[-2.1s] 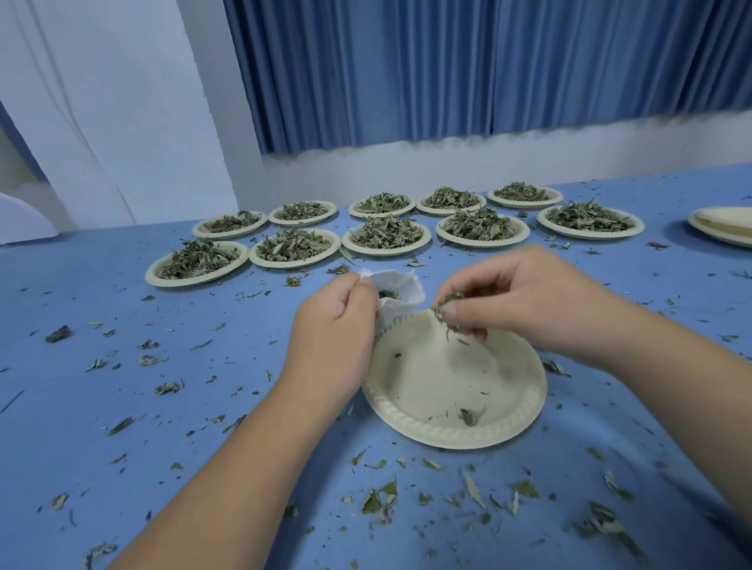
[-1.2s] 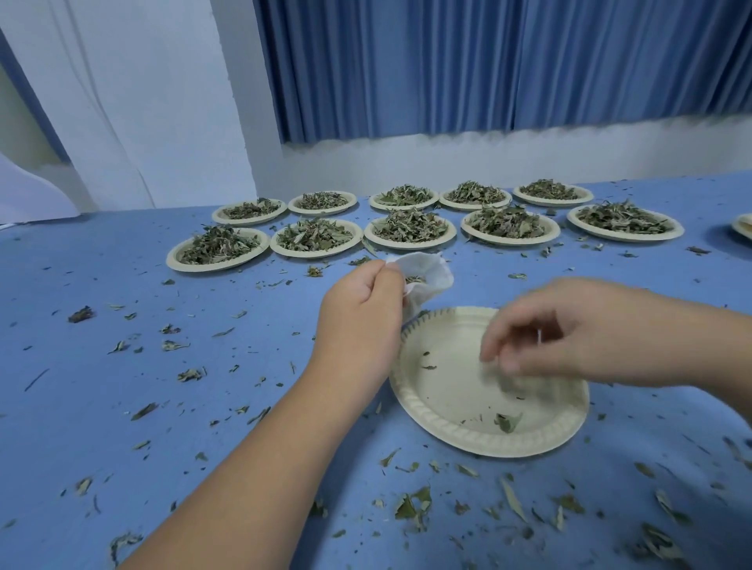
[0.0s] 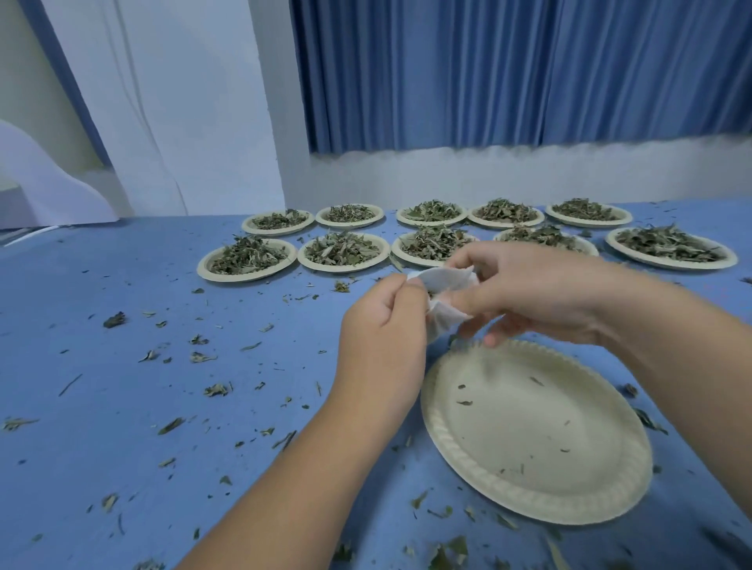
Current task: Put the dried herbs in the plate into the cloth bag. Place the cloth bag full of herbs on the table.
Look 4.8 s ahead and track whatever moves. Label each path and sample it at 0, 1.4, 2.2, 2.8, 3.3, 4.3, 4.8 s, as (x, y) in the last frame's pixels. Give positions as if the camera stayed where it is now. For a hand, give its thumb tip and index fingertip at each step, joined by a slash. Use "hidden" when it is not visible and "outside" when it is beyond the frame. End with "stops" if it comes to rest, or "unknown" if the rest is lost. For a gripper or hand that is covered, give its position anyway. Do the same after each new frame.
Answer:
white cloth bag: (443, 300) (442, 300) (548, 274) outside outside outside outside
empty paper plate: (535, 428) (535, 428) (535, 428) (535, 428) (535, 428) (535, 428) (542, 391)
left hand: (413, 286)/(409, 325) (420, 288)/(418, 314) (498, 229)/(503, 302) outside outside (518, 291)/(520, 302) (463, 352)/(467, 344)
right hand: (431, 311)/(435, 291) (417, 319)/(421, 319) (525, 404)/(499, 265) outside outside (672, 337)/(655, 331) (637, 373)/(645, 391)

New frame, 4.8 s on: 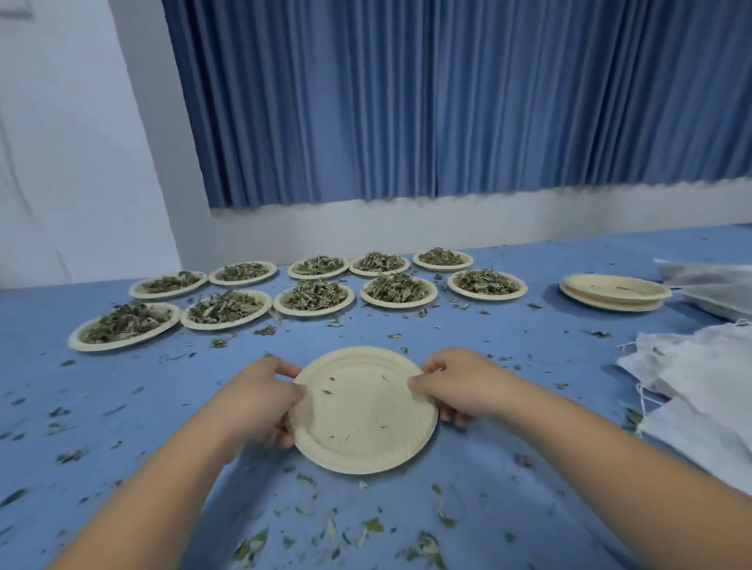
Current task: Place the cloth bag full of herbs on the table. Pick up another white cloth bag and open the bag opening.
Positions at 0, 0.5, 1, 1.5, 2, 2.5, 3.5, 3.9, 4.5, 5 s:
empty paper plate: (362, 409) (573, 294) (608, 287) (607, 286) (601, 288) stops
white cloth bag: (717, 376) hidden hidden hidden outside outside (454, 391) (407, 358) (410, 357) (353, 333)
paper plate of dried herbs: (486, 284) (486, 284) (486, 284) (486, 284) (486, 284) (486, 284) (486, 284) (486, 284) (486, 286) (470, 307)
left hand: (297, 387)/(302, 380) (443, 336)/(456, 331) (438, 339)/(454, 332) (440, 345)/(456, 335) (445, 345)/(461, 339) (456, 342)/(471, 339) (425, 364)/(432, 362) (369, 329)/(381, 332) (377, 345)/(380, 332) (342, 325)/(339, 318)
right hand: (413, 385)/(423, 397) (625, 310)/(618, 305) (646, 289)/(653, 286) (647, 282)/(646, 280) (684, 368)/(720, 369) (724, 398)/(744, 402) (510, 294)/(503, 300) (510, 293)/(516, 292) (512, 295)/(511, 294) (514, 321)/(513, 317)

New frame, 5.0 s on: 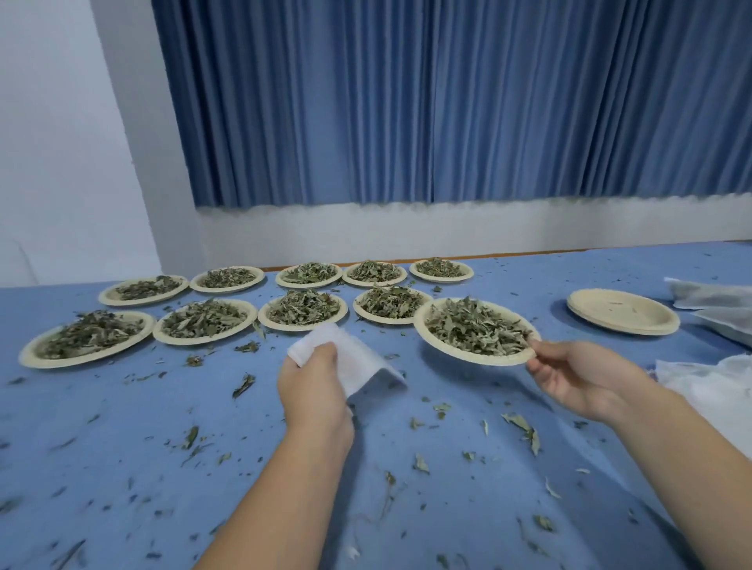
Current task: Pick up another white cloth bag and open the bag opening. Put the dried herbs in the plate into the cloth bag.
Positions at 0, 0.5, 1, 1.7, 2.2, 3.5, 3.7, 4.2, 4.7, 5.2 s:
white cloth bag: (344, 358) (202, 373) (231, 367) (252, 375) (269, 394) (258, 383) (264, 388) (275, 394) (280, 396) (290, 403)
paper plate of dried herbs: (476, 330) (370, 444) (358, 459) (358, 459) (358, 459) (347, 478) (339, 486) stops
handful of dried herbs: hidden hidden hidden hidden hidden hidden hidden hidden (348, 443) (335, 408)
left hand: (331, 348)/(328, 341) (169, 349)/(193, 352) (198, 364)/(204, 378) (266, 362)/(229, 396) (257, 380)/(244, 394) (236, 372)/(248, 374) (242, 375)/(253, 381) (257, 379)/(266, 386) (258, 378)/(267, 384) (274, 380)/(280, 396)
right hand: (525, 347)/(524, 343) (434, 433)/(426, 430) (439, 397)/(451, 424) (253, 351)/(259, 363) (285, 363)/(276, 357) (332, 387)/(370, 405) (317, 378)/(343, 379) (316, 503)/(279, 445) (319, 460)/(313, 453) (323, 406)/(328, 409)

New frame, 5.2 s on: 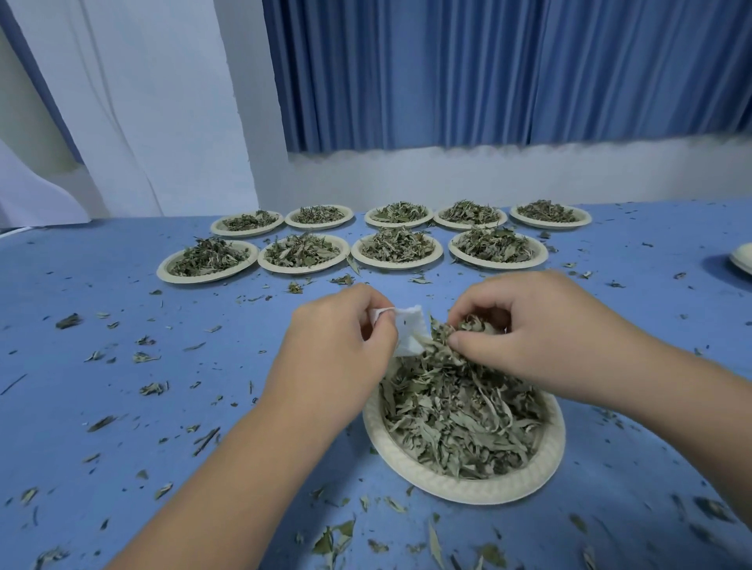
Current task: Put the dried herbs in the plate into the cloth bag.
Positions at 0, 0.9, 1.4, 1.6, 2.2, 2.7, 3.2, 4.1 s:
white cloth bag: (407, 330) (411, 331) (410, 331) (422, 334) (419, 348) (414, 343) (406, 328) (418, 333)
handful of dried herbs: (458, 341) (435, 349) (431, 349) (444, 356) (448, 347) (444, 340) (431, 329) (423, 322)
left hand: (389, 306)/(398, 322) (408, 318)/(417, 331) (414, 319)/(420, 333) (411, 321)/(418, 336) (412, 322)/(420, 337) (413, 317)/(423, 334) (410, 307)/(420, 322) (408, 295)/(420, 310)
right hand: (444, 337)/(451, 341) (422, 353)/(431, 322) (431, 347)/(429, 336) (455, 321)/(465, 315) (429, 369)/(442, 331) (423, 363)/(434, 329) (424, 349)/(422, 316) (412, 325)/(430, 286)

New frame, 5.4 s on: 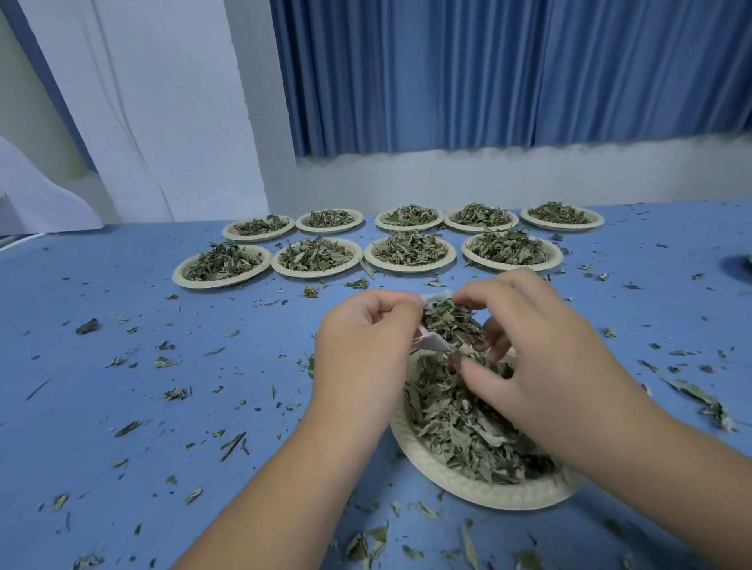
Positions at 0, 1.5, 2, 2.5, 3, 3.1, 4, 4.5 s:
white cloth bag: (432, 334) (424, 326) (433, 327) (439, 327) (444, 338) (440, 338) (407, 298) (408, 305)
handful of dried herbs: (450, 322) (430, 309) (435, 312) (441, 316) hidden hidden hidden hidden
left hand: (415, 296)/(428, 304) (405, 294)/(421, 296) (415, 294)/(428, 302) (421, 293)/(433, 305) (437, 293)/(454, 300) (430, 292)/(449, 295) (373, 266)/(389, 277) (378, 275)/(393, 286)
right hand: (455, 362)/(444, 306) (425, 368)/(470, 311) (448, 329)/(457, 317) (452, 320)/(453, 305) (438, 315)/(429, 316) (435, 316)/(424, 316) (440, 415)/(422, 337) (426, 435)/(427, 406)

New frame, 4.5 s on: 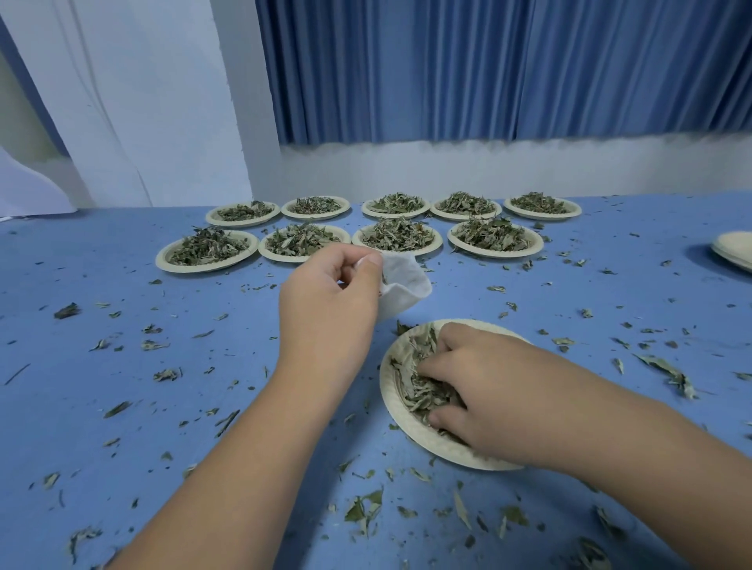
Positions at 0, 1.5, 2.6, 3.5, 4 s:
white cloth bag: (401, 283) (430, 316) (434, 322) (445, 324) (451, 327)
handful of dried herbs: (432, 388) (479, 345) (467, 341) (474, 321) (477, 311)
left hand: (372, 254)/(386, 264) (418, 288)/(427, 299) (438, 301)/(453, 315) (443, 293)/(465, 304) (448, 293)/(470, 306)
right hand: (418, 407)/(418, 382) (468, 325)/(454, 322) (460, 324)/(445, 309) (440, 317)/(436, 301) (445, 310)/(442, 300)

